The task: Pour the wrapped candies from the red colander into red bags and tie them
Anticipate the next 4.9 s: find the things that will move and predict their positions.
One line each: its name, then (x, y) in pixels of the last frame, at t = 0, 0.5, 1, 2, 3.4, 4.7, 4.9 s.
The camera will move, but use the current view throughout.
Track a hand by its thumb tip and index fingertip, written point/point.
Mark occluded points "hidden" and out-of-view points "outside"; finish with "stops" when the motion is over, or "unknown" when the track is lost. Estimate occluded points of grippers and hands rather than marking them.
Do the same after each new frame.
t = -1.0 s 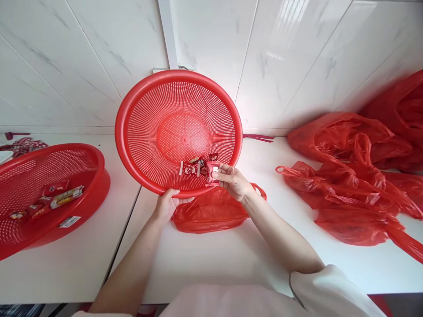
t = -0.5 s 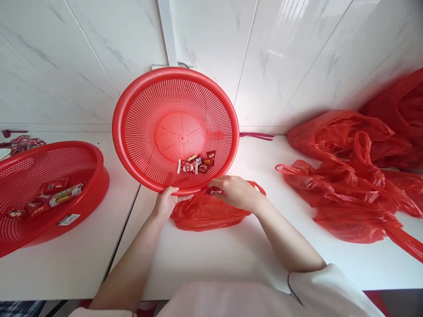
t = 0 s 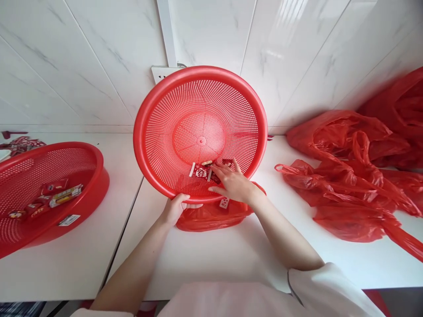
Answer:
red plastic colander: (200, 135) (190, 134) (187, 132) (203, 134) (184, 129) stops
red candy with round white logo: (201, 173) (215, 181) (215, 200) (210, 208) stops
small yellow and red candy: hidden hidden hidden hidden (208, 170) (217, 190) (204, 204)
right hand: (210, 188)/(210, 168) (213, 184)/(207, 169) (218, 193)/(214, 194) (216, 175)/(207, 170) (223, 173)/(218, 172) (222, 192)/(213, 186) (214, 202)/(205, 202)

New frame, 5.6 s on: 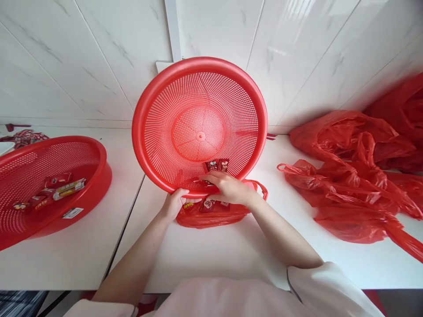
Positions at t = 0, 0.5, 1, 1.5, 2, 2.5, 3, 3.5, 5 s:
red plastic colander: (200, 129) (185, 124) (190, 126) (188, 125) (169, 118) (189, 122) (193, 128) (197, 127) (209, 131)
red candy with white ends: (202, 180) (222, 168) (220, 170) (218, 172) (217, 197) (212, 203) stops
small dark red candy: (212, 165) (212, 165) (212, 165) (212, 165) (212, 165) (212, 165) (212, 165) (206, 184) hidden
left hand: (190, 189)/(196, 179) (186, 185)/(189, 172) (187, 186)/(192, 175) (187, 186)/(192, 177) (182, 183)/(181, 167) (189, 187)/(193, 175) (189, 187)/(195, 175) (191, 188)/(197, 180) (196, 191)/(201, 182)
right hand: (207, 198)/(198, 179) (222, 171)/(218, 168) (221, 173)/(218, 170) (225, 168)/(216, 169) (221, 205)/(210, 197) (221, 180)/(217, 177) (207, 196)/(201, 182) (206, 196)/(198, 183) (218, 179)/(217, 168)

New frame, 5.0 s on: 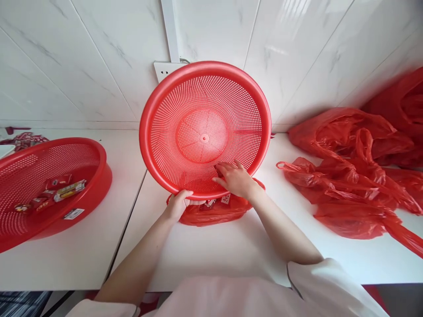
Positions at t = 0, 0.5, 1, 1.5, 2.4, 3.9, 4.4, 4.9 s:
red plastic colander: (205, 130) (182, 128) (176, 127) (183, 128) (185, 91) (22, 209) (13, 215) (13, 215)
red plastic colander: (50, 190) (50, 190) (50, 190) (50, 190) (27, 192) hidden (178, 144) (178, 144)
dark red square candy packet: (220, 170) (220, 170) (220, 194) (221, 202) (221, 202) (221, 202) (221, 202) hidden
left hand: (193, 190)/(199, 181) (184, 184)/(189, 176) (181, 182)/(184, 172) (177, 179)/(188, 174) (115, 183)/(93, 183) unknown
right hand: (215, 178)/(215, 167) (219, 171)/(215, 174) (223, 187)/(219, 185) (230, 168)/(226, 159) (261, 152)/(266, 140) (100, 216)/(104, 183) (236, 189)/(233, 176) (276, 166)/(276, 155)

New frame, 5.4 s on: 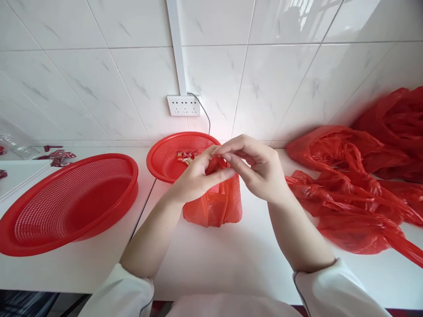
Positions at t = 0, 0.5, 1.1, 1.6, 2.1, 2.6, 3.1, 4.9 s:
red plastic bag: (214, 197) (213, 206) (206, 202) (205, 196) (212, 201) (218, 196) (242, 186) hidden
left hand: (232, 168)/(233, 156) (217, 166)/(217, 181) (197, 153)/(216, 161) (216, 187)/(215, 167) (224, 194)/(224, 159) (185, 163)/(180, 176) (191, 155)/(188, 173) (210, 170)/(207, 176)
right hand: (231, 156)/(222, 152) (221, 177)/(216, 165) (224, 193)/(226, 196) (218, 170)/(208, 159) (218, 169)/(217, 156) (257, 149)/(248, 151) (320, 139)/(302, 143) unknown

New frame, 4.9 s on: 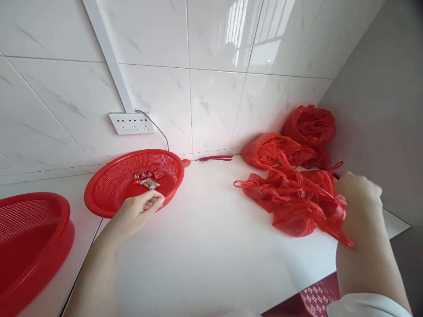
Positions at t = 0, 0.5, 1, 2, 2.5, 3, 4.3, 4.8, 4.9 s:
bundle of red plastic bags: (272, 151) (263, 151) (246, 164) (208, 190) (207, 193) (202, 191) (201, 172) stops
red plastic bag: hidden hidden hidden hidden hidden hidden (177, 192) (181, 229) (180, 233)
left hand: (164, 200)/(163, 206) (159, 201)/(161, 209) (160, 204)/(162, 209) (207, 225)/(212, 219) (199, 210)/(196, 200) (220, 200)/(213, 179) (155, 187)/(162, 174) (155, 218)/(159, 201) (155, 229)/(157, 202)

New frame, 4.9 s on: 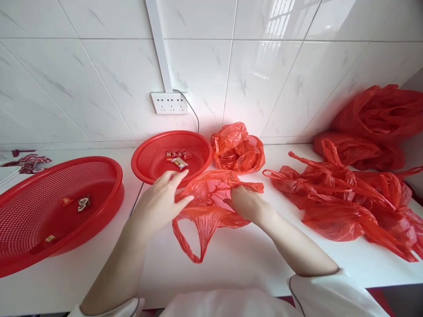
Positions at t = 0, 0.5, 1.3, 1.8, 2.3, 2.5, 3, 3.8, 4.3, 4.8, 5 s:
red plastic colander: (172, 158) (172, 158) (172, 158) (172, 158) (172, 158) (172, 158) (167, 160) (182, 151) (169, 149) (154, 145) (172, 143)
red plastic bag: (211, 203) (215, 212) (207, 211) (206, 211) (202, 210) (200, 205) (201, 208) (198, 211) stops
red candy with gold print: hidden hidden hidden hidden hidden hidden hidden (192, 189) (197, 189) (196, 204) (196, 204)
left hand: (192, 194)/(193, 173) (191, 219)/(196, 223) (188, 206)/(187, 208) (195, 225)/(201, 201) (188, 221)/(194, 198) (183, 202)/(184, 199) (175, 189)/(181, 190) (186, 197)/(191, 188) (177, 194)/(181, 189) (172, 193)/(174, 186) (181, 197)/(185, 188)
right hand: (228, 199)/(237, 202) (237, 196)/(242, 202) (227, 208)/(229, 208) (218, 216)/(204, 194) (223, 216)/(217, 194) (224, 208)/(219, 200) (221, 214)/(214, 205) (202, 190)/(196, 185) (202, 190)/(193, 188) (207, 178)/(203, 177) (202, 187)/(199, 174)

